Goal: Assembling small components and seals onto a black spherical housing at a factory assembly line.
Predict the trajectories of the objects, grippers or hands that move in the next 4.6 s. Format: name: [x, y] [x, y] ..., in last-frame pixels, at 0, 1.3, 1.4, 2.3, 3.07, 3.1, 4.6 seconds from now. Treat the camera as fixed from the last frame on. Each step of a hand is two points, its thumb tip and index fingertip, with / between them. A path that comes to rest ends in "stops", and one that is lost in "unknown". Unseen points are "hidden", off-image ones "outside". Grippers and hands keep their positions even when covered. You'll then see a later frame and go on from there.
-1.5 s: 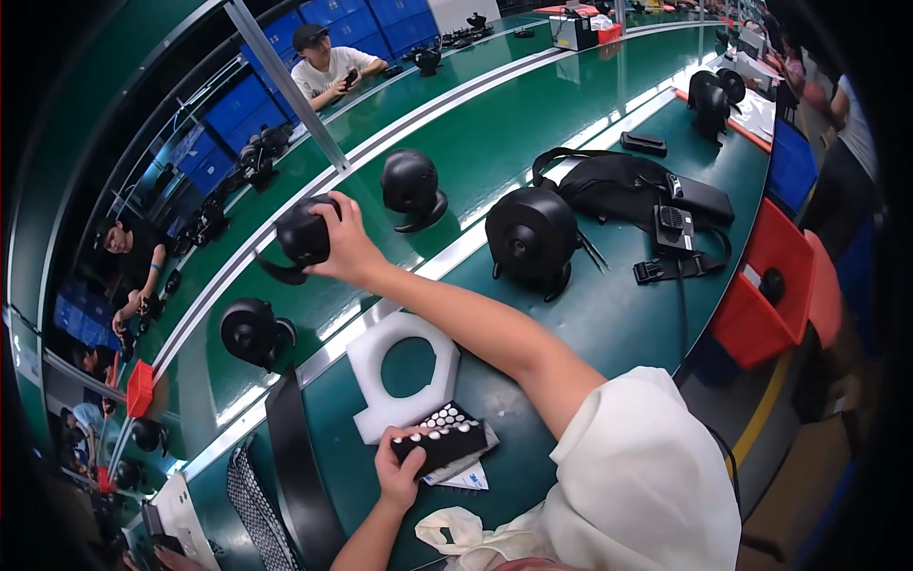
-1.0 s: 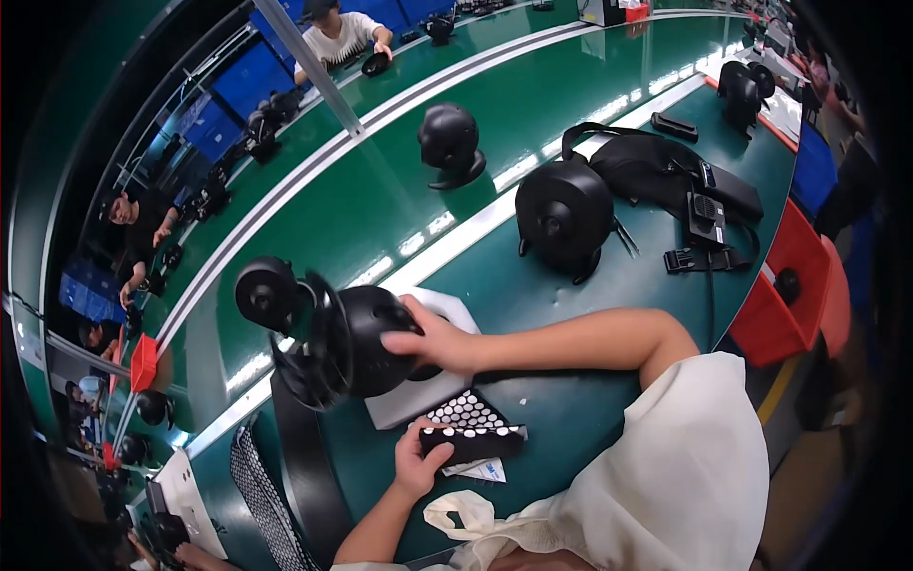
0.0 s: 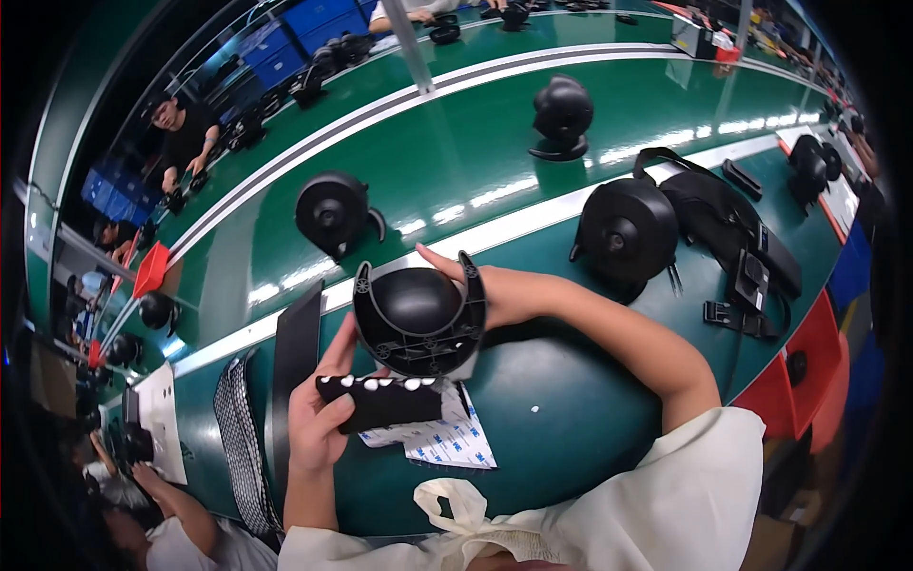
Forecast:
black spherical housing with curved stand: [418, 314] [381, 327] [381, 327] [381, 342] [385, 338] [385, 339] [378, 332]
sheet of black adhesive pads: [399, 410] [388, 392] [394, 395] [383, 440] [387, 428] [387, 427] [366, 412]
left hand: [357, 399]/[370, 369] [386, 387]/[383, 366] [386, 394]/[386, 368] [374, 452]/[356, 441] [359, 440]/[349, 430] [359, 440]/[348, 432] [347, 419]/[344, 401]
right hand: [469, 342]/[424, 260] [443, 354]/[416, 322] [452, 358]/[422, 336] [350, 257]/[339, 241] [361, 290]/[340, 252] [361, 292]/[341, 255] [349, 325]/[320, 254]

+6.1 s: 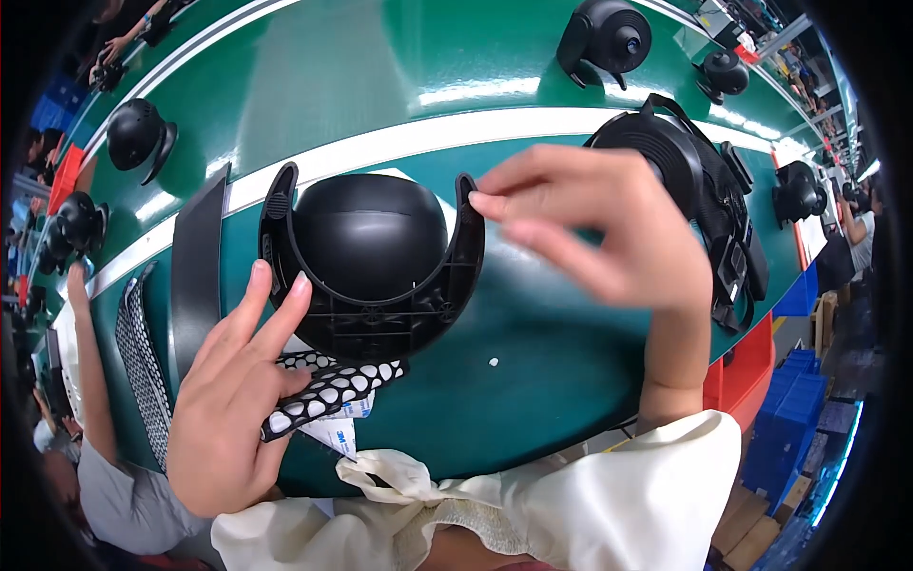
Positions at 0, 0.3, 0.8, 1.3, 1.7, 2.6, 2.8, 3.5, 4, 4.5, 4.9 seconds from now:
black spherical housing with curved stand: [371, 257] [371, 256] [370, 240] [370, 240] [370, 240] [353, 244] [346, 244] [367, 253] [361, 253] [354, 245] [354, 245]
sheet of black adhesive pads: [331, 394] [331, 387] [316, 360] [287, 395] [271, 416] [305, 428] [297, 429] [311, 422] [310, 418] [286, 397] [309, 398]
left hand: [291, 403]/[295, 377] [296, 409]/[283, 382] [302, 364]/[282, 320] [295, 375]/[281, 360] [261, 390]/[260, 381] [309, 444]/[302, 425] [295, 450]/[300, 428] [308, 442]/[305, 424] [301, 436]/[301, 417] [324, 411]/[300, 395] [305, 405]/[281, 393]
right hand: [527, 228]/[504, 199] [462, 210]/[443, 233] [405, 310]/[376, 243] [341, 374]/[299, 347] [353, 435]/[324, 428] [298, 321]/[246, 293] [303, 338]/[255, 330] [379, 318]/[371, 309] [369, 332]/[359, 308] [327, 411]/[290, 386] [339, 388]/[313, 356]

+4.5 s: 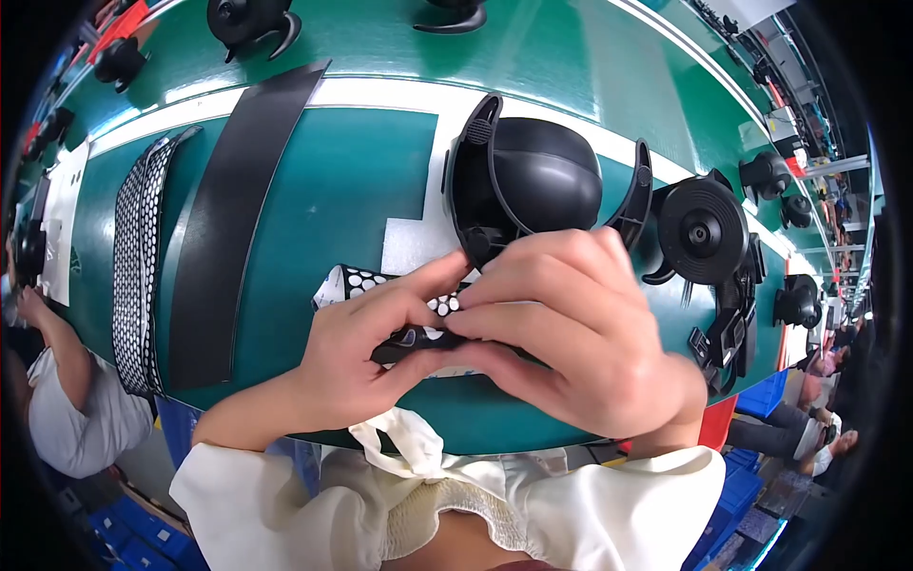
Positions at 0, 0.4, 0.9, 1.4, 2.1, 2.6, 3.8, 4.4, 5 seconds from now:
black spherical housing with curved stand: [534, 183] [534, 183] [534, 183] [534, 183] [563, 185] [568, 182] [598, 197] [583, 218] outside
sheet of black adhesive pads: [421, 328] [448, 337] [452, 339] [468, 328] [490, 358] [493, 353] [503, 348] [479, 361] [439, 347]
left hand: [448, 356]/[428, 331] [434, 344]/[407, 322] [461, 362]/[452, 321] [472, 336]/[465, 306] [495, 392]/[508, 369] [496, 389]/[506, 361] [493, 374]/[487, 346] [484, 387]/[484, 357] [455, 363]/[449, 341]
right hand: [488, 355]/[480, 313] [554, 327]/[580, 280] [528, 356]/[556, 323] [546, 366]/[562, 353] [574, 283]/[605, 223] [576, 284]/[585, 250] [621, 269]/[628, 271] [594, 266]/[582, 235] [391, 58]/[397, 58]

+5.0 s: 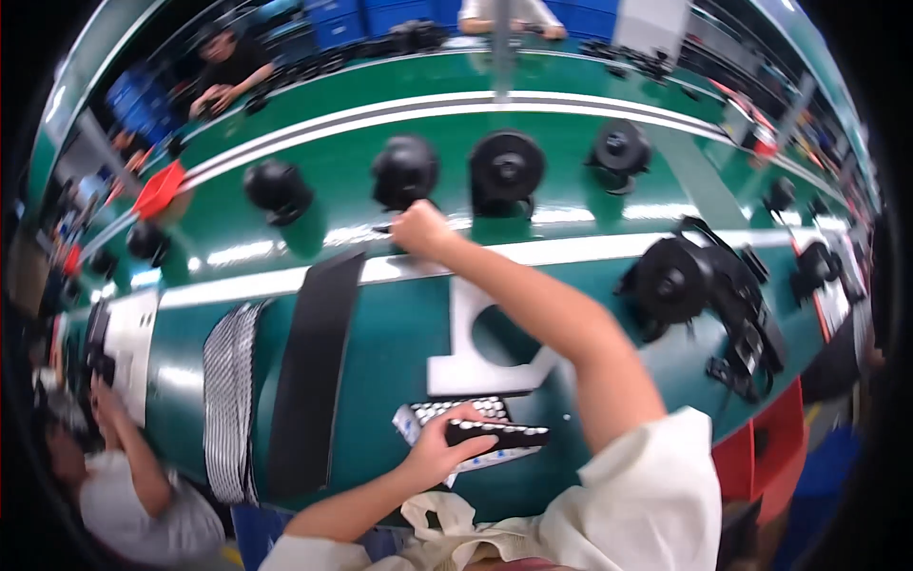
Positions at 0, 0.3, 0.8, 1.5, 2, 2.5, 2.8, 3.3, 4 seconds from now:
black spherical housing with curved stand: [405, 177] [419, 179] [482, 180] stops
black spherical housing with curved stand: [621, 150] [621, 150] [621, 150] [682, 157] [531, 315] [472, 331] stops
sheet of black adhesive pads: [478, 433] [479, 431] [474, 433] [492, 426] [488, 421] [463, 429] [455, 390] [430, 419] [417, 418]
left hand: [492, 441]/[485, 428] [483, 445]/[479, 430] [464, 454]/[457, 435] [486, 442]/[492, 417] [476, 422]/[490, 398] [451, 423]/[457, 409] [434, 399]/[425, 365] [417, 399]/[419, 394] [406, 423]/[391, 408]
right hand: [407, 237]/[411, 236] [416, 244]/[424, 233] [644, 120]/[659, 102] [705, 140]/[687, 141] [566, 246]/[535, 261] [555, 245]/[558, 244] [462, 410]/[458, 332] [451, 410]/[418, 379] [436, 346]/[428, 314]

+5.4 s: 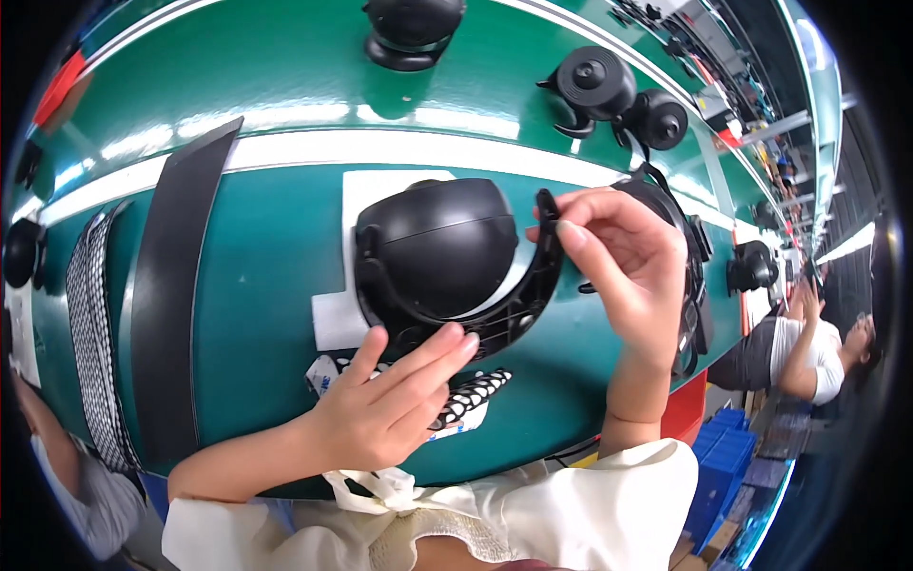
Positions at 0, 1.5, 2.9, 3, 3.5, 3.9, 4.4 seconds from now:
black spherical housing with curved stand: [447, 261] [442, 255] [460, 271] [458, 281] [472, 280] [513, 271] [513, 271]
black spherical housing with curved stand: [414, 24] [518, 30] [558, 153] stops
sheet of black adhesive pads: [456, 400] [464, 407] [459, 405] [455, 406] [468, 420] [449, 417] [434, 424]
left hand: [434, 396]/[426, 396] [446, 412]/[440, 393] [444, 406]/[440, 391] [441, 408]/[437, 394] [451, 423]/[435, 413] [438, 409]/[397, 347] [417, 395]/[402, 386]
right hand: [567, 233]/[564, 220] [526, 30]/[543, 4] [412, 255]/[373, 226] [412, 280]/[370, 248] [464, 271]/[466, 164] [497, 426]/[521, 381] [487, 395]/[508, 382]

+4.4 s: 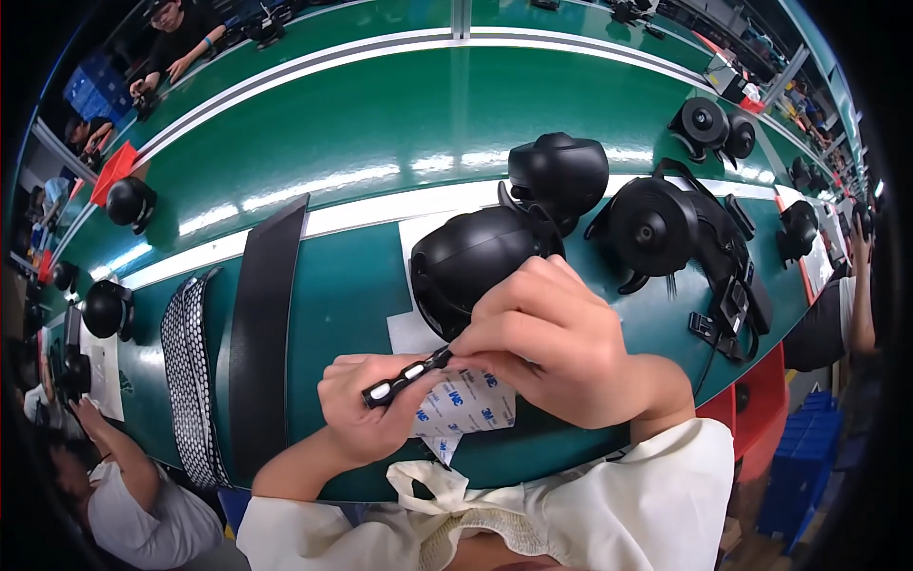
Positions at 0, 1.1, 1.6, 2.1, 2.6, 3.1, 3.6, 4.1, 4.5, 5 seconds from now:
black spherical housing with curved stand: [482, 268] [456, 272] [446, 274] [461, 273] [461, 269] [455, 262] [458, 265] [463, 266] [455, 266] [455, 266]
sheet of black adhesive pads: [442, 388] [460, 415] [455, 418] [460, 419] [450, 413] [442, 409] [449, 402] [455, 395] [449, 385] [451, 387]
left hand: [438, 375]/[423, 366] [446, 435]/[455, 418] [441, 439]/[450, 424] [444, 438]/[456, 420] [433, 433]/[442, 408] [415, 428]/[427, 403] [436, 417]/[444, 389] [440, 401]/[435, 385] [440, 393]/[428, 375] [447, 399]/[444, 369]
right hand: [477, 362]/[477, 343] [480, 335]/[480, 284] [481, 335]/[456, 305] [538, 310]/[530, 294] [525, 308]/[518, 303] [501, 337]/[504, 298] [521, 316]/[496, 293] [515, 310]/[492, 294] [519, 335]/[508, 283] [502, 391]/[498, 362]

